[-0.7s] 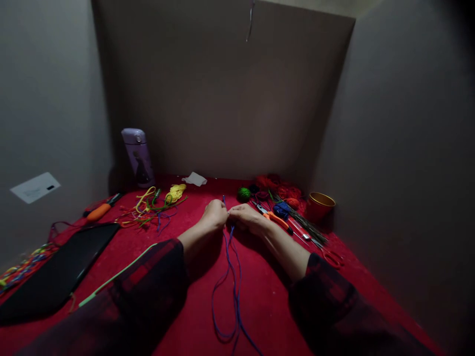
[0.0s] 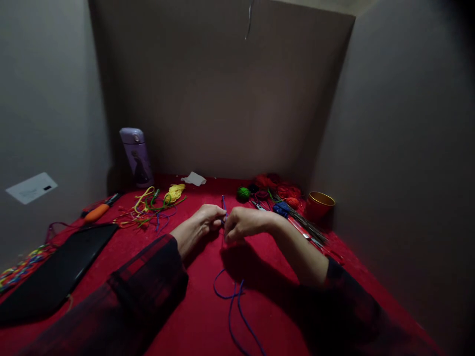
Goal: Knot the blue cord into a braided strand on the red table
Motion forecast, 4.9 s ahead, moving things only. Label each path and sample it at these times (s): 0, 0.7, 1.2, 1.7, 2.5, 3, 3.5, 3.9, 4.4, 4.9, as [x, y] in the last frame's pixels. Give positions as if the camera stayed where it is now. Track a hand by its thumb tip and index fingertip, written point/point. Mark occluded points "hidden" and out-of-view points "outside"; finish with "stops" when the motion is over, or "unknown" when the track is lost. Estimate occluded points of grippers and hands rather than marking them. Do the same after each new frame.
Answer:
blue cord: [224, 227] [225, 230] [227, 235] [225, 231] [227, 237] [230, 231] [229, 237] [226, 239] [222, 220] [228, 243]
right hand: [230, 242]/[231, 245] [224, 209]/[225, 220] [225, 217]/[230, 223] [226, 213]/[226, 220] [227, 217]/[233, 221] [231, 220]/[235, 225] [228, 217]/[232, 222] [225, 218]/[231, 222] [221, 258]/[227, 261] [222, 210]/[223, 222]

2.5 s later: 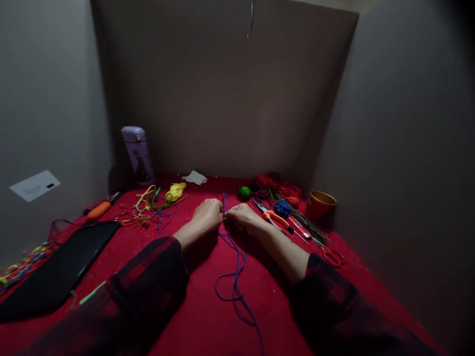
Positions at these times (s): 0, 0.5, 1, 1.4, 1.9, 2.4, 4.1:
blue cord: [227, 235] [230, 230] [229, 236] [227, 238] [222, 218] [229, 241] [228, 241]
right hand: [227, 216]/[233, 219] [231, 219]/[235, 224] [229, 216]/[233, 221] [225, 217]/[231, 221] [221, 256]/[227, 259] [222, 209]/[224, 220] [228, 218]/[236, 220]

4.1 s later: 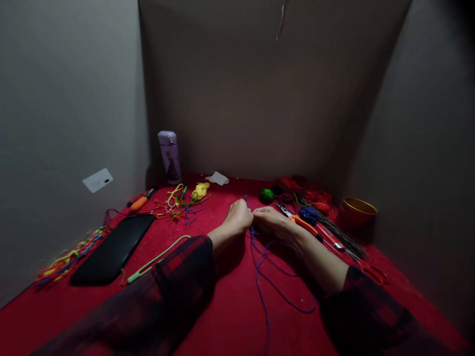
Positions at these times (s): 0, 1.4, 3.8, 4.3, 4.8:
blue cord: [252, 240] [254, 237] [253, 231] [256, 237] [266, 230]
right hand: [253, 218]/[260, 220] [258, 203]/[258, 213] [258, 238]/[263, 238] [248, 213]/[251, 222] [275, 216]/[277, 219]

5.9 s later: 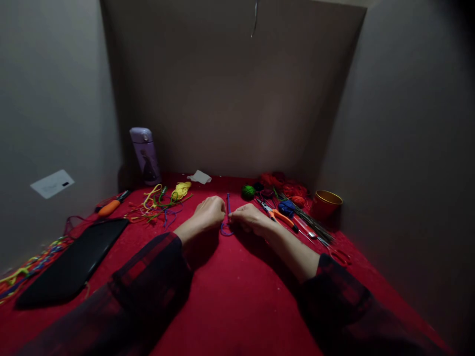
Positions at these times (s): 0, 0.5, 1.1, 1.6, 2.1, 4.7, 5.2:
blue cord: [228, 227] [237, 231] [237, 240] [227, 244] [233, 241] [240, 254] [242, 254]
left hand: [226, 216]/[225, 217] [260, 302]/[257, 300] [232, 216]/[230, 222] [230, 217]/[229, 221] [231, 218]/[228, 221] [120, 235]/[100, 223] [119, 234]/[97, 226]

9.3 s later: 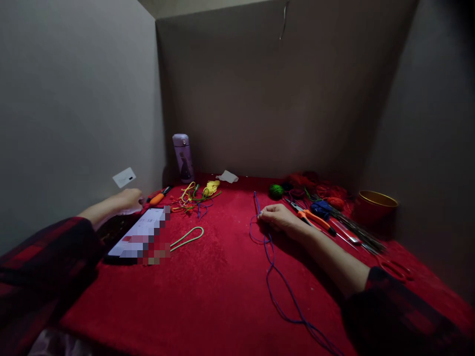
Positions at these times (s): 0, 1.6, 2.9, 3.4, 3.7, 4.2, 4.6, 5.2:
blue cord: [269, 246] [269, 246] hidden [268, 253] [270, 254] [269, 251] [275, 255] [266, 250]
left hand: [142, 209]/[142, 210] [264, 209]/[259, 217] unknown
right hand: [260, 217]/[265, 219] [260, 214]/[268, 219] [266, 210]/[273, 222] [261, 216]/[265, 224] [266, 208]/[272, 217] [261, 216]/[266, 220] stops

